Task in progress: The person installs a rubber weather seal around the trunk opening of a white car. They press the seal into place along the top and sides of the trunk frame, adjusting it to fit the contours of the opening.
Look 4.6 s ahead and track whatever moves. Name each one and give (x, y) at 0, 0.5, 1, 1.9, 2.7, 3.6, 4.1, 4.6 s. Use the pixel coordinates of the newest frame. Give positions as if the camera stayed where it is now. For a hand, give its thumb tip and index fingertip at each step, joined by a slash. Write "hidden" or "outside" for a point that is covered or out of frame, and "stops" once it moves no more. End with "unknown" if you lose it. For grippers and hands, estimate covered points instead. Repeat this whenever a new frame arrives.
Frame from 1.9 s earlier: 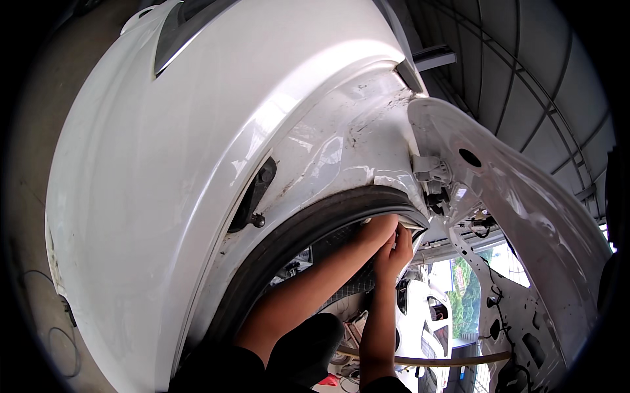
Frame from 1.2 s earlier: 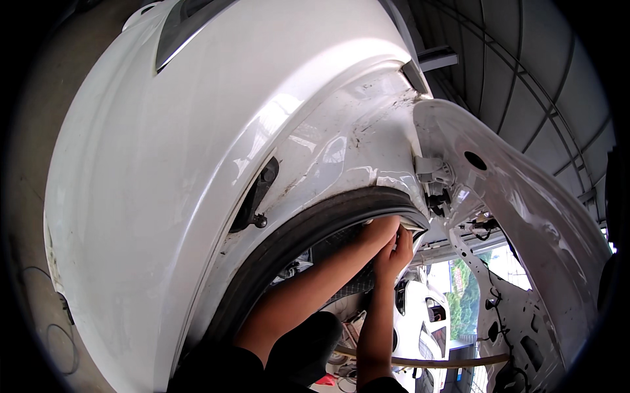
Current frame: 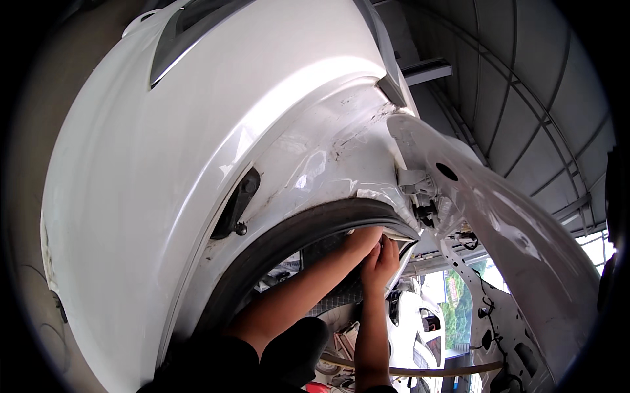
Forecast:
right hand: (375, 241)/(382, 234) (379, 242)/(385, 234) (383, 236)/(384, 234) (382, 251)/(383, 242) (384, 237)/(386, 230) (383, 241)/(388, 232) (383, 239)/(388, 233) (383, 228)/(385, 227)

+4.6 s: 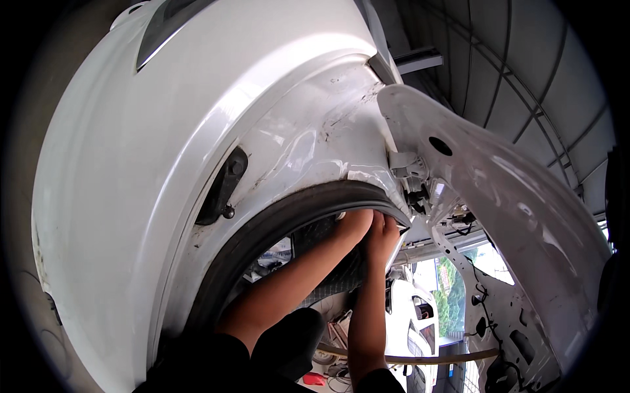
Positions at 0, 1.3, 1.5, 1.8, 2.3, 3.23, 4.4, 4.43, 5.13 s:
slim gray hand tool: hidden (374, 228) (376, 224) (379, 218) (379, 214) (370, 235) (380, 217) (381, 216) (377, 228)
right hand: (373, 215)/(375, 213) (372, 231)/(379, 223) (378, 214)/(380, 212) (376, 221)/(380, 214) (375, 219)/(377, 215) (367, 243)/(374, 235) (378, 218)/(383, 213) (377, 218)/(382, 213) (372, 229)/(376, 225)

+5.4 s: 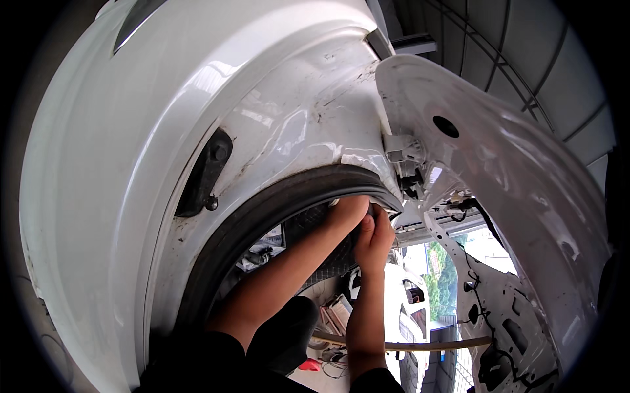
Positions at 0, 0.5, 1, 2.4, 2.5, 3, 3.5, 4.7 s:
slim gray hand tool: (371, 211) (372, 213) (367, 217) (367, 204) (368, 206) (367, 215) (367, 208) (363, 223)
left hand: (367, 181)/(370, 181) (362, 179)/(366, 177) (360, 178)/(365, 179) (360, 188)/(364, 180) (359, 191)/(363, 183) (358, 191)/(361, 179) (359, 184)/(366, 180) (354, 183)/(360, 178)
right hand: (366, 213)/(371, 205) (370, 217)/(369, 207) (367, 219)/(366, 214) (362, 207)/(362, 201) (361, 207)/(360, 201) (370, 224)/(367, 239) (367, 214)/(367, 213) (359, 224)/(367, 210)

